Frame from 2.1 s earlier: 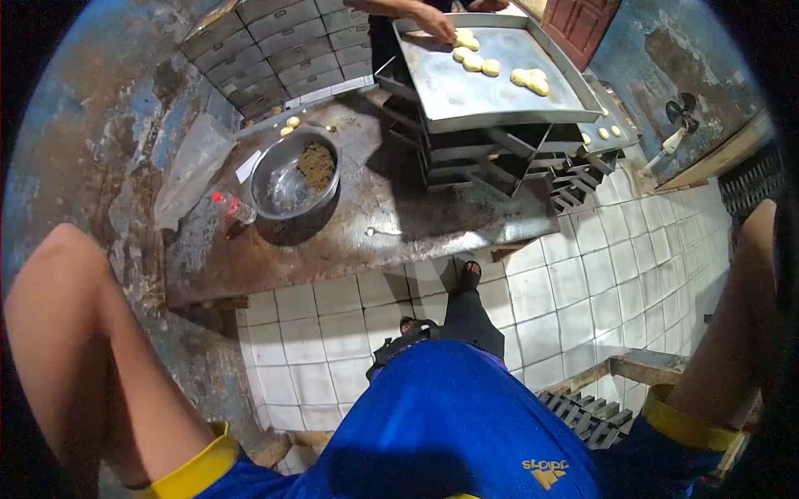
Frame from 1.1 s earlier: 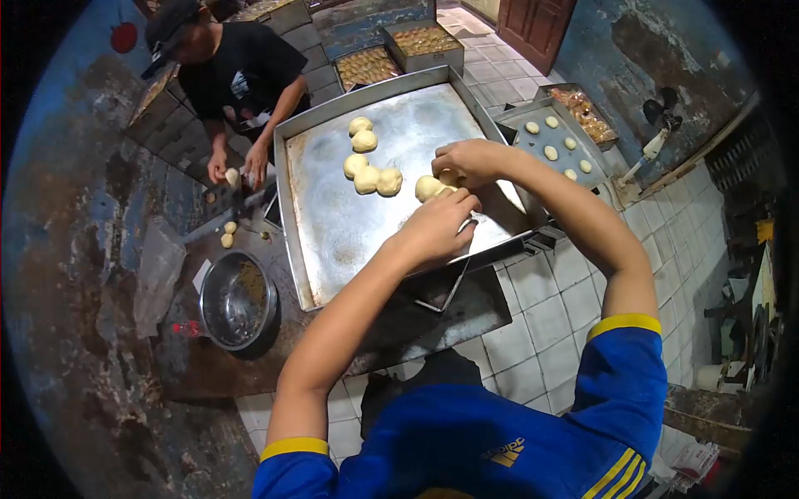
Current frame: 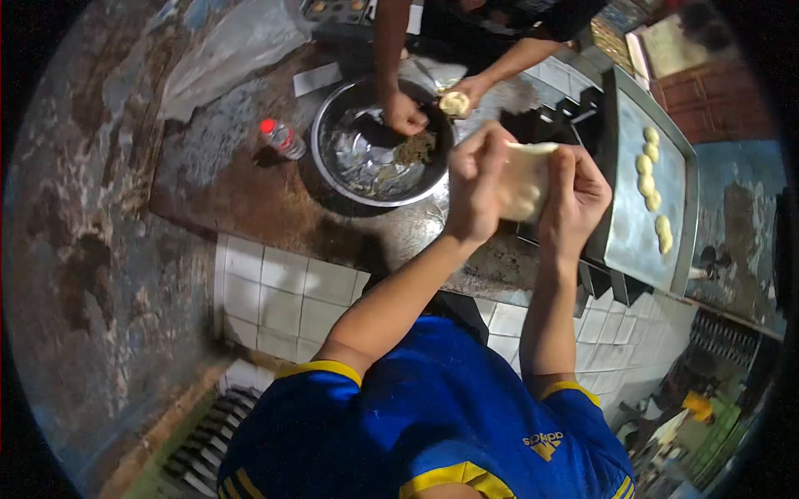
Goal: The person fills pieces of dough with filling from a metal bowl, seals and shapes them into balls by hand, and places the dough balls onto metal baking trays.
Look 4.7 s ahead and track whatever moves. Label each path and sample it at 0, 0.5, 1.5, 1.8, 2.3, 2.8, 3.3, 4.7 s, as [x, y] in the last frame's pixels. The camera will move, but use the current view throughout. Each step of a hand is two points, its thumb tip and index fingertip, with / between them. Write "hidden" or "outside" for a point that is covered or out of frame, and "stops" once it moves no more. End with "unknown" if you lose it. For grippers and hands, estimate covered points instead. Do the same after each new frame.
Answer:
pale dough ball: [524, 181] [375, 233] [358, 174] [384, 190] [380, 175] [372, 157] [488, 179] [621, 225]
left hand: [494, 133]/[506, 154] [378, 226]/[372, 207] [364, 172]/[358, 158] [389, 202]/[391, 175] [382, 179]/[391, 176] [365, 149]/[358, 132] [536, 210]/[520, 136] [649, 230]/[664, 197]
right hand: [548, 153]/[539, 157] [402, 166]/[410, 157] [364, 173]/[358, 162] [373, 193]/[363, 152] [383, 192]/[384, 149] [380, 151]/[375, 142] [491, 183]/[494, 159] [667, 215]/[671, 191]

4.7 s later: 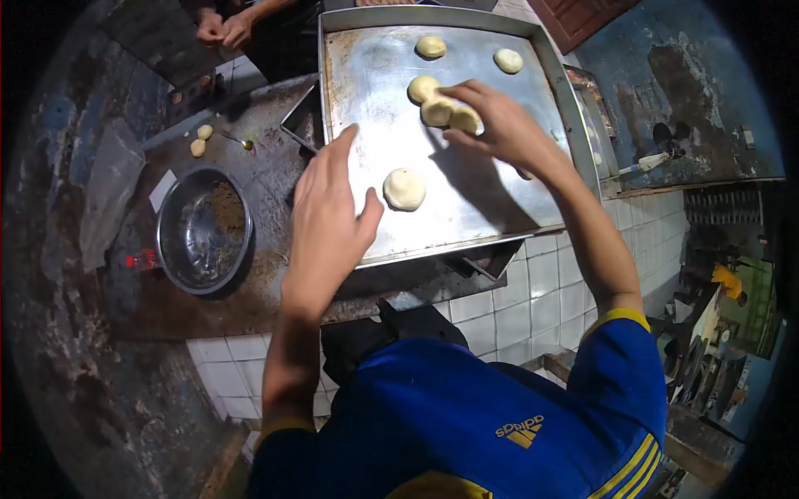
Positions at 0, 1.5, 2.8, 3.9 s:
pale dough ball: [449, 115] [209, 303] [188, 325] [189, 284]
left hand: [376, 191]/[362, 132] [192, 306]/[183, 297] [177, 322]/[174, 317] [185, 313]/[170, 267]
right hand: [448, 137]/[438, 97] [188, 257]/[193, 242] [188, 217]/[188, 211] [166, 314]/[153, 277]

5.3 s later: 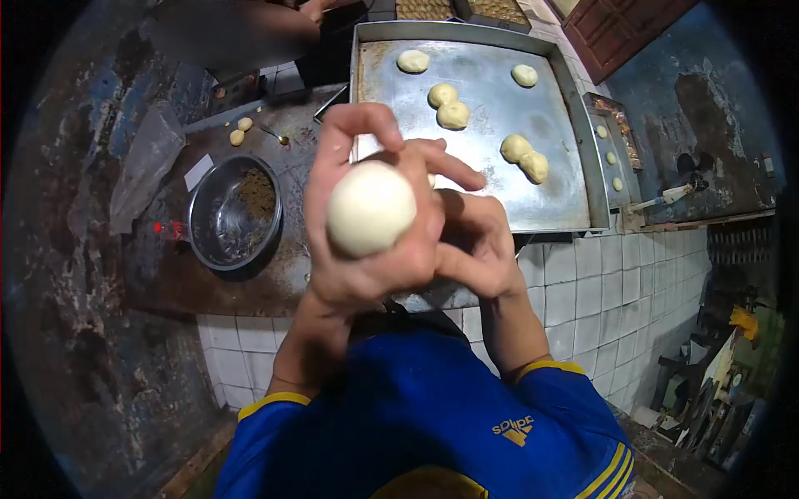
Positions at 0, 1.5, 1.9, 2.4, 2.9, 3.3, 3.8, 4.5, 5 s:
pale dough ball: [371, 208] hidden [487, 175] stops
pale dough ball: [533, 165] [534, 165] [528, 189] [300, 147] [223, 250] [192, 288] [190, 284] [192, 243] [196, 236]
left hand: [466, 236]/[423, 149] [501, 165]/[514, 137] [506, 159]/[521, 142] [236, 123]/[270, 143] [200, 252]/[197, 237] [182, 280]/[182, 274] [179, 278]/[178, 272] [184, 259]/[183, 237] [163, 243]/[172, 236]
right hand: [418, 245]/[406, 187] [538, 171]/[543, 152] [540, 193]/[529, 181] [259, 162]/[272, 145] [175, 221]/[189, 215] [250, 194]/[242, 187] [232, 188]/[229, 181] [157, 265]/[140, 234] [155, 272]/[136, 219]

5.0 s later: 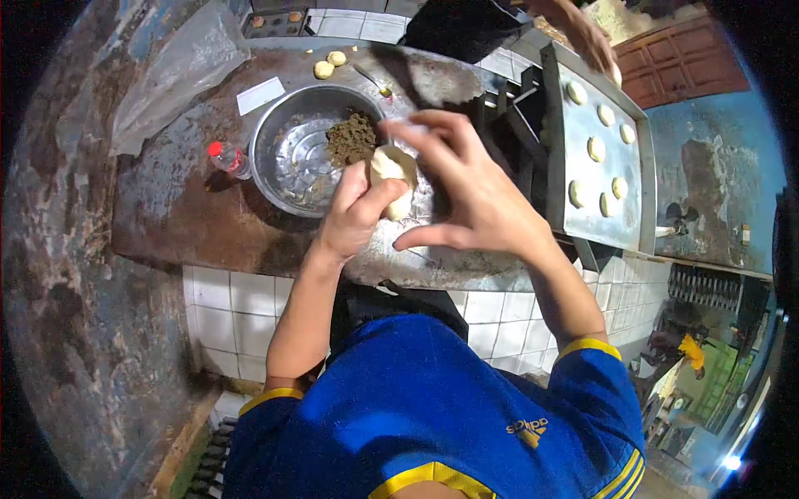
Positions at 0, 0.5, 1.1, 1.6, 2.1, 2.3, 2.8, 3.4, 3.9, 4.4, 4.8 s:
pale dough ball: [393, 178] [538, 178] [632, 248] [604, 157] [583, 142] [575, 136] stops
pale dough ball: [595, 148] [595, 148] [595, 148] [595, 148] [595, 148] [595, 148] [607, 171] [471, 176] [302, 237] [270, 259] [268, 242]
left hand: [402, 180]/[411, 173] [610, 205]/[591, 165] [689, 271]/[690, 223] [628, 193]/[633, 152] [605, 188]/[602, 153] [606, 187]/[602, 157] [614, 161]/[604, 156] [451, 143]/[446, 158] [316, 235]/[304, 222] [287, 250]/[277, 248] [283, 232]/[271, 230]
right hand: [406, 224]/[401, 126] [605, 210]/[586, 184] [668, 265]/[664, 246] [634, 182]/[631, 161] [580, 143]/[574, 111] [612, 143]/[603, 119] [622, 177]/[613, 166] [485, 141]/[473, 149] [324, 145]/[325, 126] [315, 132]/[317, 130] [310, 122]/[310, 115]

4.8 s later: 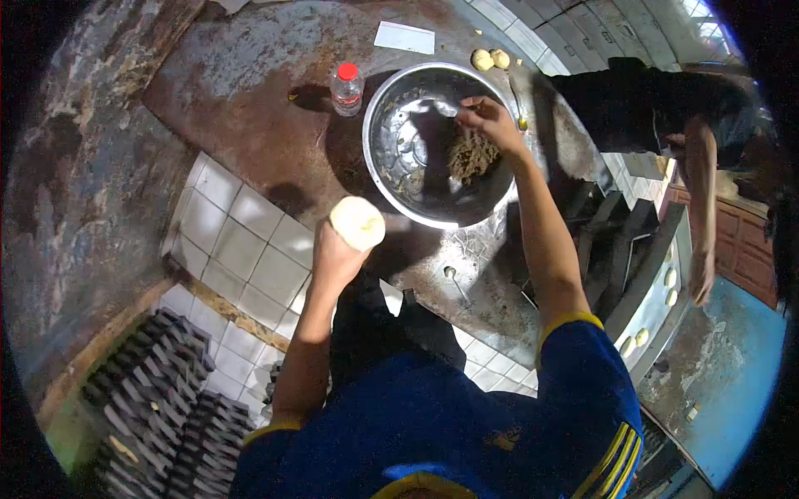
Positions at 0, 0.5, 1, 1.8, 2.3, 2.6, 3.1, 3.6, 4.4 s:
pale dough ball: [357, 223] [500, 238] [593, 331] [644, 407] [641, 416] [644, 393] [629, 359] [636, 356] [636, 356]
silver metal baking tray: [653, 293] [653, 293] [653, 293] [653, 293] [653, 293] [653, 293] [653, 293] [635, 312] [653, 335]
left hand: [386, 229]/[371, 217] [522, 273]/[526, 244] [605, 371]/[609, 341] [654, 433]/[666, 421] [649, 438]/[671, 423] [646, 403]/[665, 393] [628, 393]/[654, 372] [623, 390]/[628, 388] [672, 400]/[676, 394]
right hand: [464, 118]/[463, 108] [543, 279]/[554, 208] [621, 378]/[639, 347] [644, 423]/[655, 403] [639, 429]/[649, 418] [648, 418]/[661, 404] [629, 372]/[647, 354] [654, 429]/[656, 413] [607, 416]/[609, 404]

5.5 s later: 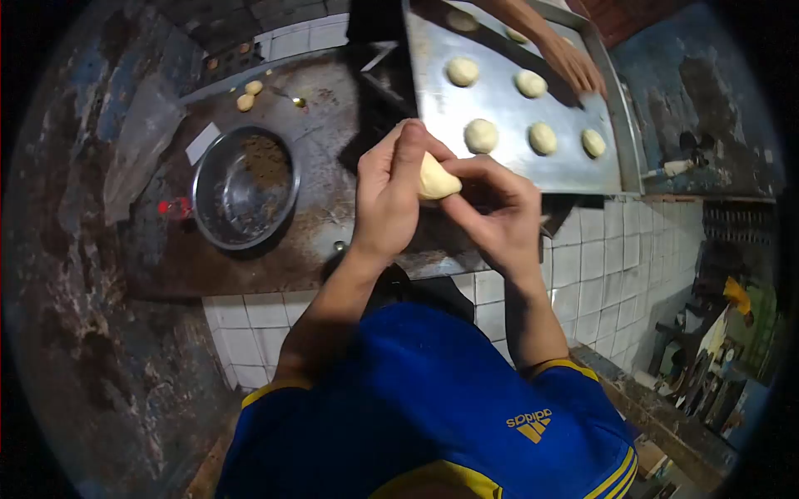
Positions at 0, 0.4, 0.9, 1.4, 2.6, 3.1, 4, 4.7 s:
pale dough ball: [434, 177] [184, 215] [196, 270] [196, 280] [197, 268] [193, 269] [171, 220] [182, 210]
round steel bowl of filling: [245, 188] [245, 188] [245, 188] [265, 181] [246, 172] stops
left hand: [399, 122]/[444, 160] [193, 186]/[215, 197] [225, 252]/[218, 257] [215, 281]/[205, 270] [219, 262]/[211, 263] [214, 260]/[207, 265] [210, 210]/[203, 200] [220, 217]/[217, 198]
right hand: [443, 203]/[443, 174] [225, 182]/[234, 185] [213, 196]/[237, 177] [296, 138]/[306, 129] [257, 164]/[258, 161] [266, 157]/[266, 154] [190, 211]/[180, 204] [214, 215]/[178, 196]

